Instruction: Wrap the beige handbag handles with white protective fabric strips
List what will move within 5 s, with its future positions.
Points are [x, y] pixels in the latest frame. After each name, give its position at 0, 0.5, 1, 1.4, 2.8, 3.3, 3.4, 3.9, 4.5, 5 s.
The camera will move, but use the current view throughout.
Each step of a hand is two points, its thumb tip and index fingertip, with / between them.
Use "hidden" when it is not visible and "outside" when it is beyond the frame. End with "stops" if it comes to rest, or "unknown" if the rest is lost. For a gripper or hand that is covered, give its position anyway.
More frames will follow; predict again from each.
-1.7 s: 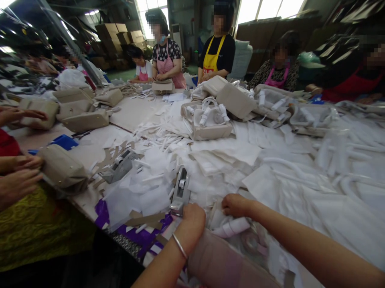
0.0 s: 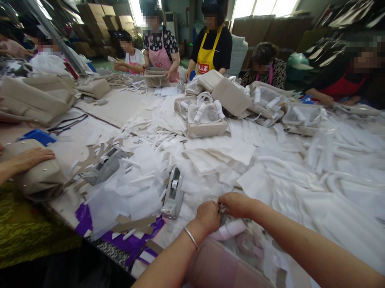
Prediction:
beige handbag with wrapped handles: [232, 258] [229, 261] [229, 263] [229, 267] [230, 265] [230, 266] [230, 266] [229, 263] [229, 265] [230, 266]
short beige strip: [281, 278] [281, 278] [281, 278] [289, 284] [224, 214] [220, 213] [219, 211] [215, 210] [215, 211] [216, 214]

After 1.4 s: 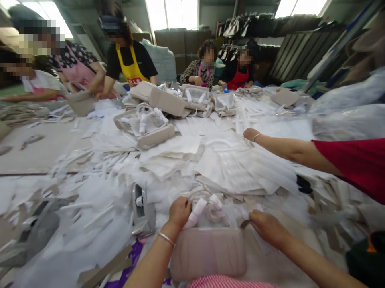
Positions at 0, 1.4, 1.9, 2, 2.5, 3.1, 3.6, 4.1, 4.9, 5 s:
short beige strip: [245, 223] [193, 202] [188, 204] [187, 203] [184, 204] [183, 205] [185, 207] [187, 204] [185, 209] [184, 209]
left hand: [190, 201]/[188, 205] [188, 204]/[188, 208] [186, 207]/[189, 208] [186, 206]/[189, 208] [190, 207]/[184, 202] [190, 207]/[189, 208] [188, 205]/[189, 208] [187, 206]/[190, 209] [188, 210]/[189, 213] [189, 210]/[190, 214]
right hand: [252, 217]/[252, 222] [197, 200]/[199, 206] [184, 201]/[190, 207] unknown

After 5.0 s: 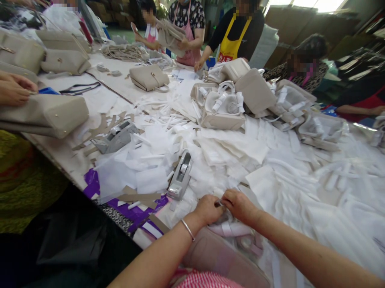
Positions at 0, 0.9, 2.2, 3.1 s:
right hand: [223, 201]/[223, 206] [233, 213]/[233, 213] [234, 214]/[235, 215] [231, 213]/[234, 216]

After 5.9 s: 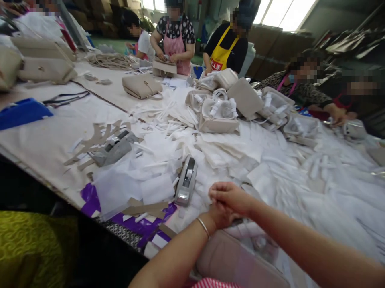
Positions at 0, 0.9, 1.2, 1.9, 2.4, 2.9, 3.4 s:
right hand: [208, 195]/[213, 201] [242, 212]/[245, 208] [241, 214]/[245, 209] [243, 210]/[244, 211] [243, 210]/[243, 211] [238, 197]/[241, 203] [238, 213]/[244, 211]

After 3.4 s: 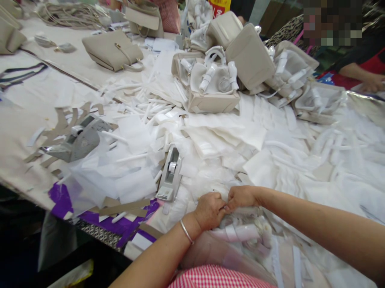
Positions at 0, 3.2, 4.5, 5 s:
beige handbag with wrapped handles: [229, 248] [227, 253] [228, 256] [229, 253]
right hand: [227, 213]/[235, 210] [233, 208]/[231, 213] [232, 213]/[223, 210] [230, 206]/[232, 208]

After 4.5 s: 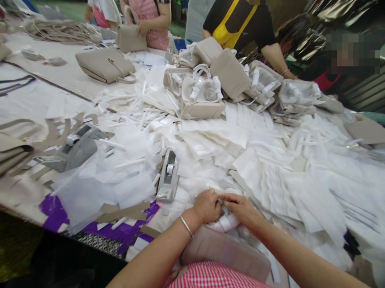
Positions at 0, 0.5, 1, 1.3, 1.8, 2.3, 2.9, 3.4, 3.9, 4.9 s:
beige handbag with wrapped handles: [226, 243] [227, 240] [227, 236] [225, 231] [236, 234] [239, 243] [246, 236] [245, 233] [249, 229] [249, 226]
left hand: [219, 204]/[218, 204] [224, 203]/[220, 206] [225, 206]/[222, 206] [223, 205]/[220, 204] [224, 194]/[225, 190] [235, 191]/[237, 191] [243, 193]/[242, 185] [239, 193]/[240, 191] [244, 189]/[244, 196] [254, 204]/[254, 193]
right hand: [226, 204]/[219, 203] [224, 198]/[226, 201] [230, 203]/[224, 204] [230, 204]/[226, 204] [258, 184]/[253, 182] [250, 198]/[244, 186] [250, 191]/[238, 184] [249, 195]/[243, 191] [257, 197]/[246, 190] [239, 184]/[242, 188]

